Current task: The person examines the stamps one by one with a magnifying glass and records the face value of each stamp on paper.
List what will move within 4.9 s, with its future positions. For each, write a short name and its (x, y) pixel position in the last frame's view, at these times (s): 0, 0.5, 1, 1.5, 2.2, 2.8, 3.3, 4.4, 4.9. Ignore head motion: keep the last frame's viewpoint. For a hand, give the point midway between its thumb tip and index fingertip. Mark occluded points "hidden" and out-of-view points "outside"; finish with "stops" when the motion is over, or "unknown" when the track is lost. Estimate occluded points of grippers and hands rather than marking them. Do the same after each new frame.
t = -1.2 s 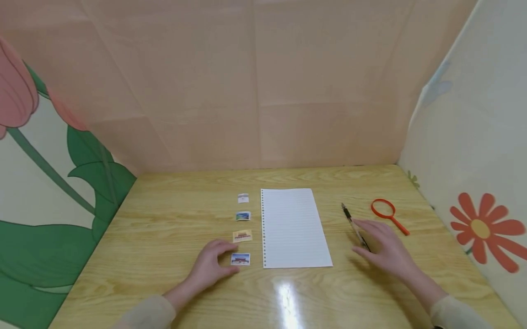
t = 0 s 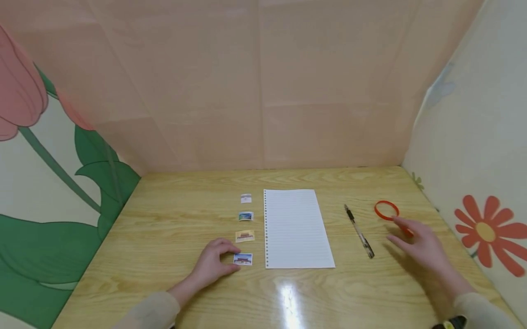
red magnifying glass: (394, 217) (394, 217) (394, 217) (395, 218) (394, 218) (353, 216) (305, 233) (254, 254) (252, 255)
right hand: (400, 228) (407, 226) (411, 225) (409, 224) (412, 224) (374, 221) (323, 234) (272, 254) (270, 255)

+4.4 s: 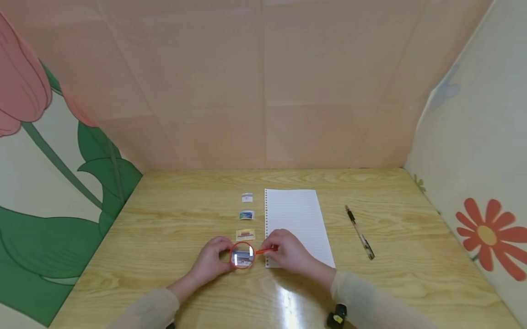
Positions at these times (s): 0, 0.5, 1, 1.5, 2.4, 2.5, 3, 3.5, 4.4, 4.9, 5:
red magnifying glass: (254, 253) (253, 254) (252, 256) (253, 256) (264, 250) (274, 245) (344, 217) (385, 216) (393, 219) stops
right hand: (272, 253) (270, 254) (270, 257) (272, 256) (284, 250) (293, 246) (363, 221) (403, 221) (411, 224) (379, 216) (369, 217)

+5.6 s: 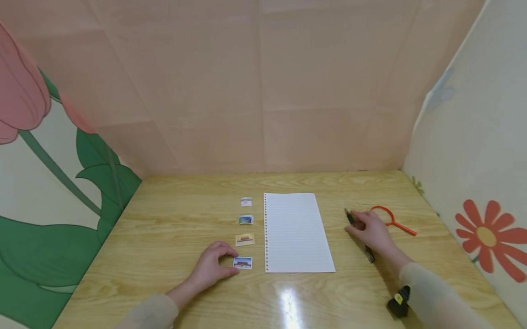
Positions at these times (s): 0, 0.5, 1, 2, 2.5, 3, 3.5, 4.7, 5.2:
black and clear pen: (359, 235) (361, 236) (359, 236) (345, 221) (327, 213) (317, 211) (308, 201) (294, 203) (293, 203)
left hand: (248, 264) (248, 265) (248, 264) (257, 257) (290, 250) (297, 251) (295, 253) stops
right hand: (359, 220) (361, 222) (359, 218) (336, 211) (316, 207) (306, 206) (298, 204) (288, 209) (288, 210)

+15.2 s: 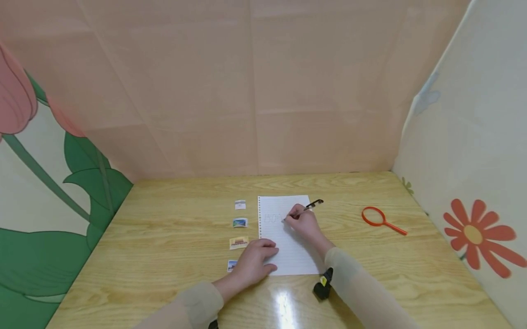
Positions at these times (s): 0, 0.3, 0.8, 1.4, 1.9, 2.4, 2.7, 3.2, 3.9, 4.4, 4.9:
black and clear pen: (302, 210) (302, 210) (300, 211) (304, 210) (318, 211) (328, 225) (328, 230) (342, 227) (348, 225) (345, 230) (342, 231)
right hand: (299, 218) (298, 216) (296, 219) (296, 215) (308, 209) (326, 212) (333, 212) (342, 208) (351, 205) (348, 211) (347, 213)

